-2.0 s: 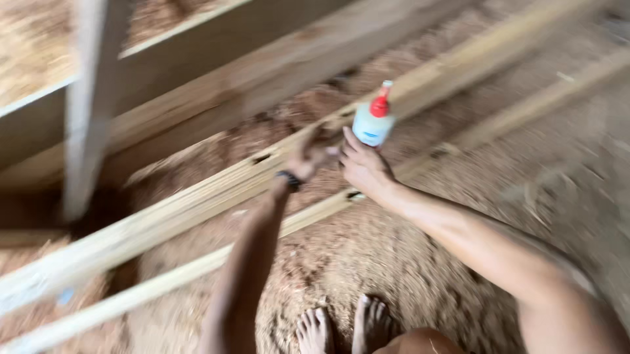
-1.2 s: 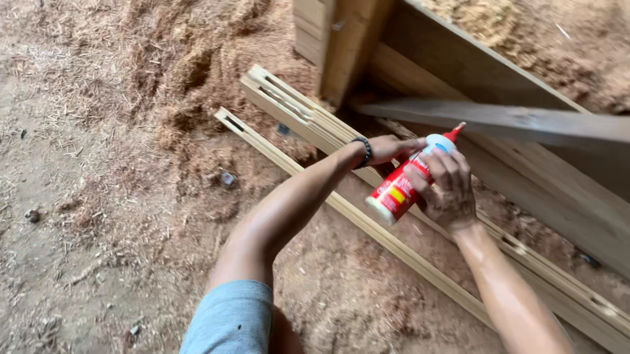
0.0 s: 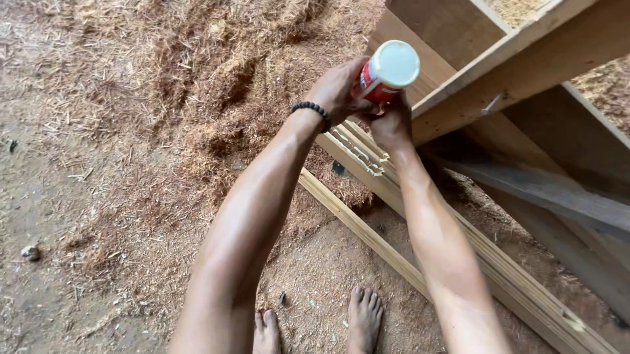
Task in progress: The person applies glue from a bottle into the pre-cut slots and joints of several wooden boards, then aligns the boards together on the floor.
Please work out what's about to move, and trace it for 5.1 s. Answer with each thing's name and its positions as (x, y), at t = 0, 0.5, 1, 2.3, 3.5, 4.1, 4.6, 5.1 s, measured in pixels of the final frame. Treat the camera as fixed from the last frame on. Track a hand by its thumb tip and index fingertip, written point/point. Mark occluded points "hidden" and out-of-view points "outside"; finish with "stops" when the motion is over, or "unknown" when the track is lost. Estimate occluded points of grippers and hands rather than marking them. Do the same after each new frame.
red and white glue bottle: (385, 75) (377, 71) (373, 75) (372, 74) (399, 98) (408, 111) (379, 90) (365, 79)
left hand: (381, 119)/(378, 67) (372, 108)/(362, 73) (363, 109)/(364, 65) (373, 107)/(368, 51) (397, 130)/(389, 90) (417, 144)/(401, 104) (380, 124)/(365, 85) (366, 114)/(350, 71)
right hand: (351, 116)/(378, 87) (344, 109)/(370, 83) (347, 98)/(369, 89) (359, 104)/(360, 97) (377, 126)/(393, 121) (384, 141)/(409, 131) (354, 125)/(377, 116) (340, 111)/(362, 105)

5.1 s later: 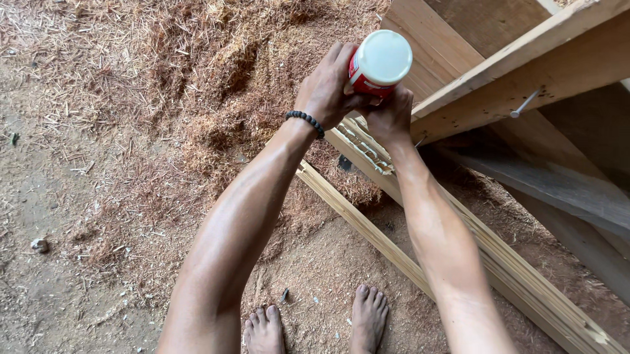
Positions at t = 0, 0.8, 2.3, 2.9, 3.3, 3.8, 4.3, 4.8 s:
red and white glue bottle: (378, 68) (406, 82) (419, 100) (394, 79) (373, 61) (368, 56) (386, 76) (425, 124)
left hand: (377, 110)/(360, 60) (402, 126)/(396, 78) (431, 142)/(419, 83) (392, 118)/(390, 57) (369, 101)/(363, 39) (362, 99)/(358, 40) (396, 123)/(374, 71) (414, 160)/(424, 105)
right hand: (349, 103)/(373, 97) (390, 121)/(406, 109) (400, 137)/(424, 122) (377, 109)/(392, 104) (358, 97)/(370, 90) (360, 94)/(365, 85) (390, 114)/(399, 98) (402, 150)/(420, 134)

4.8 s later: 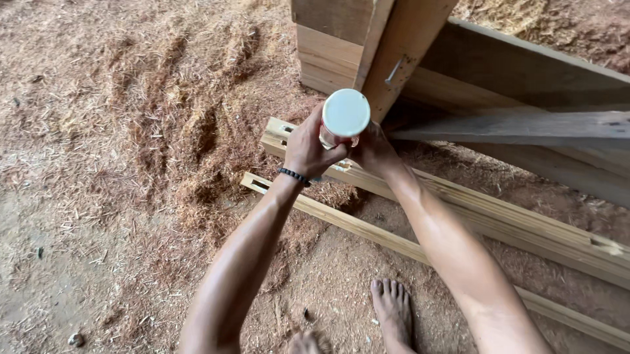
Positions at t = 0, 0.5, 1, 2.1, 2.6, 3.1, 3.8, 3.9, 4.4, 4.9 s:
red and white glue bottle: (344, 119) (622, 189) outside outside outside outside outside outside outside outside
left hand: (347, 150)/(335, 106) (591, 237)/(609, 173) outside outside outside outside outside outside outside outside
right hand: (337, 146)/(344, 128) (551, 218)/(560, 210) outside outside outside outside outside outside outside outside

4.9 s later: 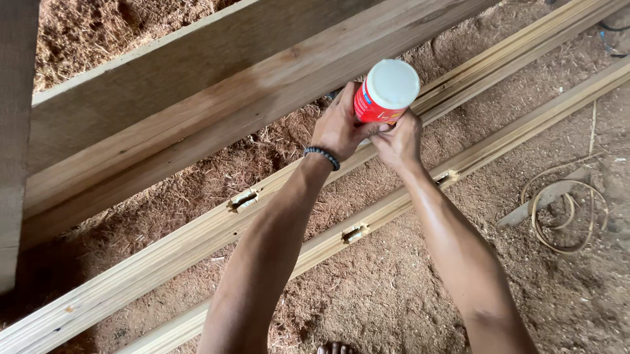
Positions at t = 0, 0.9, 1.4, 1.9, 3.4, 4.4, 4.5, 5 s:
red and white glue bottle: (385, 94) (353, 100) (379, 87) (419, 106) outside outside outside outside
left hand: (384, 132)/(366, 101) (374, 137)/(334, 93) (377, 124)/(366, 94) (431, 83)/(417, 71) (514, 81)/(484, 60) outside outside outside
right hand: (380, 137)/(386, 123) (355, 152)/(364, 121) (361, 143)/(372, 114) (392, 108)/(411, 115) outside outside outside outside

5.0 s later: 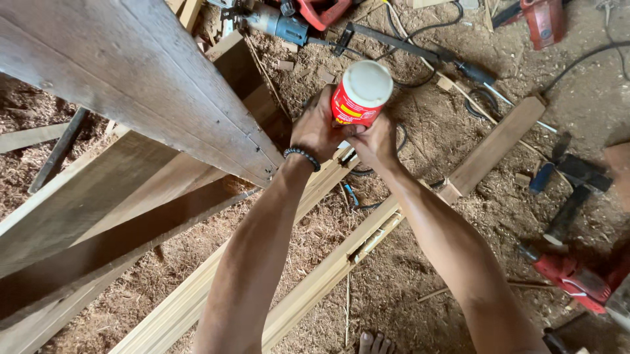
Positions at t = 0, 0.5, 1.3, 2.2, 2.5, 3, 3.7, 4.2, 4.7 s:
red and white glue bottle: (359, 97) (380, 88) (359, 102) (364, 85) (381, 85) (363, 102) (446, 186) (450, 192) (432, 199)
left hand: (358, 134)/(343, 101) (376, 122)/(351, 81) (358, 139)/(331, 97) (369, 123)/(342, 86) (378, 125)/(354, 81) (394, 144)/(353, 95) (419, 210)/(422, 182) (428, 213)/(430, 182) (407, 223)/(396, 192)
right hand: (344, 139)/(352, 120) (362, 128)/(370, 103) (354, 142)/(357, 121) (370, 120)/(376, 94) (382, 129)/(387, 101) (363, 157)/(379, 124) (417, 212)/(426, 193) (422, 214)/(434, 199) (416, 220)/(428, 195)

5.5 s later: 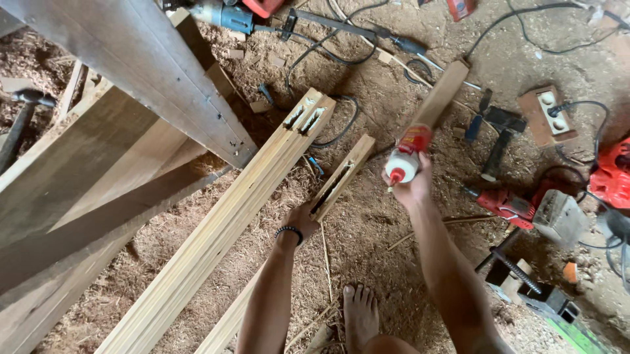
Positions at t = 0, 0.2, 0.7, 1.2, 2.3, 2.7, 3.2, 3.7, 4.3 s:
red and white glue bottle: (408, 154) (402, 157) (401, 174) (407, 122) (386, 110) stops
single narrow slotted wooden board: (305, 222) (307, 221) (308, 223) (316, 220) (311, 240) (303, 247) (294, 256) (284, 264) (245, 304)
left hand: (322, 234)/(319, 212) (321, 235)/(317, 218) (319, 236)/(314, 215) (324, 235)/(321, 215) (330, 246)/(325, 229) (326, 249)/(318, 226) (312, 259)/(308, 235) (296, 279)/(293, 254) (278, 292)/(273, 264)
right hand: (422, 154)/(403, 155) (413, 162)/(400, 162) (404, 182)/(400, 187) (407, 123)/(404, 114) (369, 177)/(360, 165) (366, 176)/(359, 172) (360, 175)/(349, 162) (359, 176)/(342, 162) (215, 264)/(187, 255)

